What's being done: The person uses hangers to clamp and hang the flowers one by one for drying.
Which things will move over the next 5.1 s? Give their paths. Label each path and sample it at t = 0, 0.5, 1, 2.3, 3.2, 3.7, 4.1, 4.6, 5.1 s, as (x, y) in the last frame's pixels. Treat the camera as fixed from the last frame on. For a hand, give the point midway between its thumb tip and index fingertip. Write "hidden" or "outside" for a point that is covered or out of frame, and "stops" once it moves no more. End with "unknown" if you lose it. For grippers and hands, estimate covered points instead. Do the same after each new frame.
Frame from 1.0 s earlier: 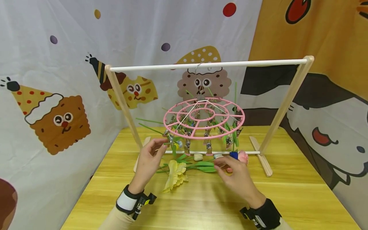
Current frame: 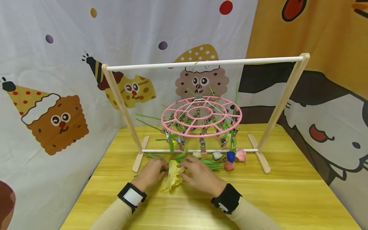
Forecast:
large yellow flower: (173, 174) (179, 174) (187, 176) (205, 173) (208, 180) (205, 179) (200, 174) (193, 170) (190, 170)
left hand: (168, 174) (176, 172) (183, 171) (176, 159) (197, 157) (195, 149) (195, 143) (195, 145) (189, 146)
right hand: (180, 172) (179, 172) (188, 172) (206, 171) (203, 165) (212, 159) (208, 156) (207, 154) (207, 153)

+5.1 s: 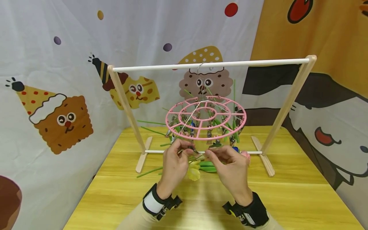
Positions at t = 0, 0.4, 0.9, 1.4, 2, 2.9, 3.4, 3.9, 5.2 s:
large yellow flower: (194, 171) (193, 171) (193, 169) (188, 166) (179, 159) (169, 146) stops
light blue flower: (220, 157) (220, 157) (220, 157) (220, 157) (220, 157) (220, 157) (220, 157) (220, 157) (184, 163)
left hand: (193, 147) (192, 148) (195, 146) (189, 143) (181, 140) (171, 170) (174, 177) (174, 177) (180, 173)
right hand: (211, 154) (211, 154) (210, 155) (212, 162) (216, 171) (203, 175) (197, 176) (195, 177) (192, 172)

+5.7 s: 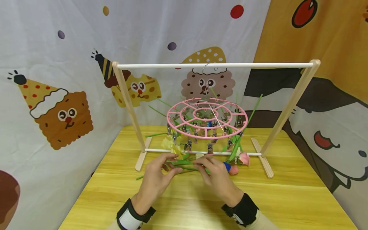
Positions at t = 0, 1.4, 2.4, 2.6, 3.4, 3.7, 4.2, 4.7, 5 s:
light blue flower: (187, 164) (213, 173) (195, 177) (194, 174) (190, 171) (188, 169) (190, 161) stops
left hand: (182, 165) (195, 144) (203, 144) (202, 146) (195, 144) (195, 145) (195, 145) (198, 144) (199, 144)
right hand: (196, 167) (215, 159) (214, 150) stops

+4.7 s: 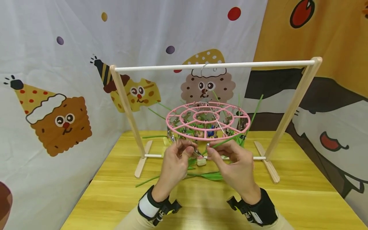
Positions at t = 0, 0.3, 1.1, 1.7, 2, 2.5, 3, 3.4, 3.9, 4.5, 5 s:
light blue flower: (191, 164) (192, 166) (195, 152) (176, 145) (172, 145) (173, 156) stops
cream white tulip: (201, 162) (201, 162) (201, 162) (201, 162) (201, 162) (201, 162) (201, 162) (201, 162) (201, 162) (185, 171) (182, 172)
left hand: (197, 147) (198, 146) (194, 145) (180, 142) (172, 147) (166, 167) (162, 176) (162, 177) (163, 177) (168, 172) (174, 172)
right hand: (212, 150) (213, 150) (218, 158) (224, 168) (224, 174) (218, 181) (209, 184) (201, 184) (192, 183) (189, 176) (180, 176)

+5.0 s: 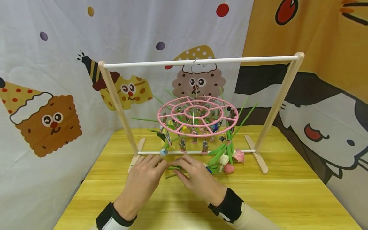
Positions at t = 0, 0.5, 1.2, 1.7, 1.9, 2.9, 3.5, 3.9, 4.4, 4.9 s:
cream white tulip: (175, 167) (173, 166) (192, 170) (192, 173) (191, 174) (200, 165) (197, 163) (195, 162) (192, 162) (190, 163)
left hand: (167, 167) (170, 166) (153, 146) (172, 152) (181, 153) (202, 147) (199, 145) (198, 146) (194, 148) (192, 148)
right hand: (173, 171) (176, 169) (182, 166) (192, 162) (197, 159) (213, 147) (212, 146) (212, 147) (211, 146) (210, 149)

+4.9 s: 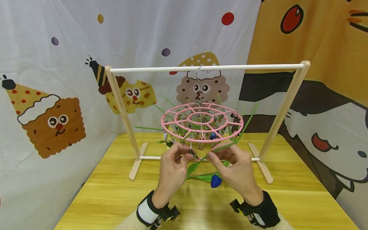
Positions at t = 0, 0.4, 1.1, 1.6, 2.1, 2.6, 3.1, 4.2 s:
cream white tulip: (191, 169) (189, 166) (191, 166) (193, 158) (181, 164) (173, 163) (170, 162) (170, 162)
left hand: (194, 153) (193, 153) (197, 149) (193, 149) (185, 147) (179, 143) (168, 146) (182, 183)
right hand: (213, 155) (212, 156) (212, 156) (212, 156) (213, 158) (213, 162) (214, 170) (202, 189)

